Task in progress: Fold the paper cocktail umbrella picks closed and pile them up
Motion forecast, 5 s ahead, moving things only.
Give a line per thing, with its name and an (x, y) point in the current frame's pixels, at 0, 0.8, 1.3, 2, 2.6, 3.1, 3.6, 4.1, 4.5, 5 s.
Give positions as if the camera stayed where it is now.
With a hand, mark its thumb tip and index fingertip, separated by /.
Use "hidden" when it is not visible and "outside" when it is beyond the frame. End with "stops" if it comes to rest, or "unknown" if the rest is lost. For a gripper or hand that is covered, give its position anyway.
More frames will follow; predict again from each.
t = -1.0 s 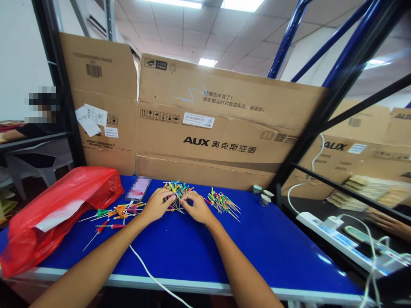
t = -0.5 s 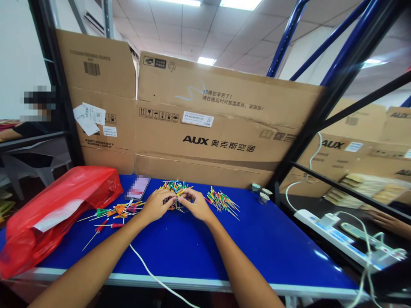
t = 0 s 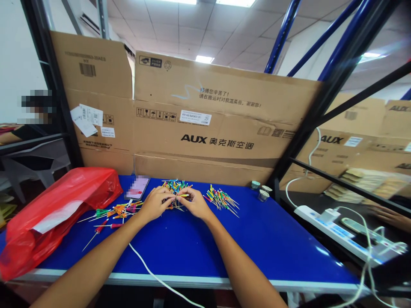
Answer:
yellow paper umbrella pick: (182, 196) (182, 196) (178, 199) (177, 197) (174, 193) (167, 191) (169, 191) (169, 192) (173, 194) (175, 197)
left hand: (174, 199)/(177, 196) (174, 198)/(177, 196) (176, 201)/(178, 195) (174, 199)/(177, 197) (172, 196)/(174, 192) (169, 192)/(170, 190) (170, 193)/(171, 191) (171, 195)/(172, 193) (174, 196)/(175, 194) (178, 201)/(177, 194)
right hand: (178, 197)/(178, 196) (180, 196)/(181, 195) (179, 199)/(179, 199) (180, 197)/(181, 197) (184, 193)/(183, 194) (180, 210)/(176, 204) (184, 211)/(183, 205) (186, 216)/(182, 218) (180, 201)/(178, 205) (178, 198)/(178, 200)

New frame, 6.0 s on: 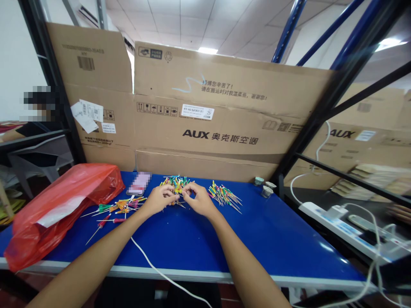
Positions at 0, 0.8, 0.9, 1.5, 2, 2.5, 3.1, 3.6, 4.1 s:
yellow paper umbrella pick: (178, 191) (179, 189) (180, 188) (175, 179) (175, 179) (180, 185) (181, 183) (177, 183) (171, 190)
left hand: (180, 197)/(177, 192) (178, 194)/(178, 195) (178, 193)/(178, 195) (176, 188)/(178, 189) (178, 189)/(179, 192) (181, 195)/(182, 196) (181, 193)/(183, 196) (173, 182)/(176, 180) (173, 183)/(173, 184)
right hand: (183, 192)/(184, 195) (186, 191)/(186, 193) (186, 190)/(185, 192) (178, 189)/(174, 184) (178, 187)/(176, 184) (180, 187)/(180, 182) (181, 186)/(180, 185) (180, 186)/(180, 191) (172, 194)/(171, 197)

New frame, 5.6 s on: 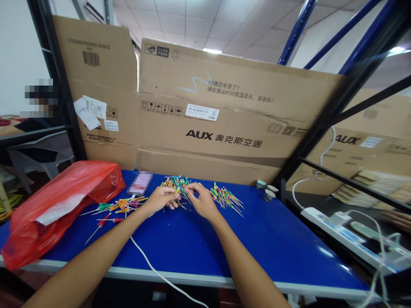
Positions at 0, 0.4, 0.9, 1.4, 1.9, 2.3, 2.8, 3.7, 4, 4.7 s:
yellow paper umbrella pick: (177, 192) (181, 194) (179, 192) (179, 192) (180, 193) stops
left hand: (180, 194)/(181, 196) (183, 196)/(180, 205) (180, 189)/(181, 198) (180, 189)/(178, 200) (181, 190)/(181, 199) (183, 192)/(185, 187) (183, 192)/(185, 192) (184, 196)/(183, 197) stops

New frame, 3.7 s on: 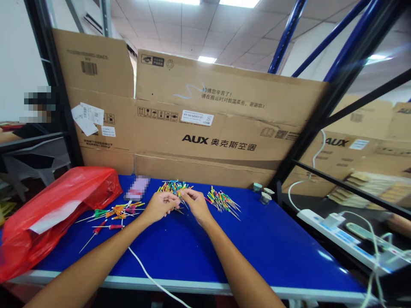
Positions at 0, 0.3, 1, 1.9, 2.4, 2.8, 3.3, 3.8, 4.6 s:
yellow paper umbrella pick: (182, 194) (182, 195) (179, 196) (175, 185) (175, 186) (174, 183) (179, 185) (221, 196) hidden
left hand: (180, 200)/(179, 201) (181, 202)/(179, 203) (180, 201)/(177, 202) (175, 194)/(173, 194) (175, 193)/(173, 194) (174, 192)/(173, 193) (178, 197)/(180, 196) stops

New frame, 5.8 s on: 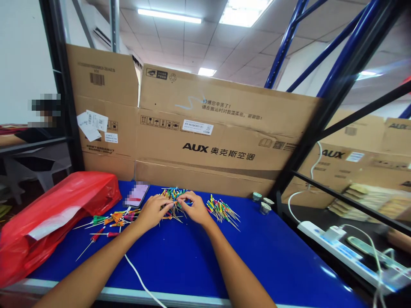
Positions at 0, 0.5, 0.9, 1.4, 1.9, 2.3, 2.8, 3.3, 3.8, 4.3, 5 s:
orange paper umbrella pick: (179, 201) (177, 201) (168, 190) (174, 201) (174, 199) (175, 196) (175, 194) (170, 189) (175, 193) (177, 189) (176, 193)
left hand: (173, 205)/(176, 202) (172, 203)/(173, 203) (167, 194)/(169, 196) (175, 201)/(175, 202) (175, 205)/(173, 205) (174, 203)/(174, 204) (173, 200)/(172, 201) (172, 198)/(173, 198) (176, 202)/(178, 205) stops
right hand: (179, 199)/(178, 201) (177, 201)/(178, 201) (178, 215)/(177, 215) (177, 199)/(176, 201) (179, 200)/(180, 205) (178, 199)/(179, 203) (180, 196)/(179, 199) (173, 198)/(169, 196) (177, 196)/(175, 192) (177, 195)/(175, 195) (177, 196)/(175, 197)

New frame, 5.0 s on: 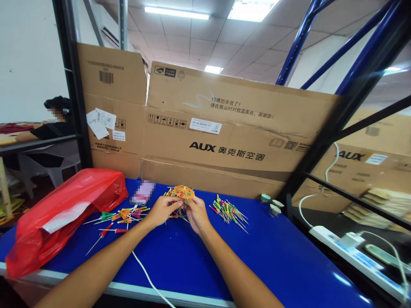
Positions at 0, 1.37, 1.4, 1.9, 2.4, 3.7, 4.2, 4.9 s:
orange paper umbrella pick: (184, 192) (181, 193) (181, 194) (173, 199) (172, 192) (182, 204) stops
left hand: (184, 202)/(187, 205) (176, 192)/(177, 190) (176, 192)/(177, 190) (175, 192)/(176, 193) (177, 196)/(174, 199) (183, 211)/(181, 212) (182, 210)/(179, 211) (182, 208)/(180, 209)
right hand: (184, 195)/(183, 196) (183, 196)/(180, 196) (182, 196)/(179, 197) (174, 206)/(174, 210) unknown

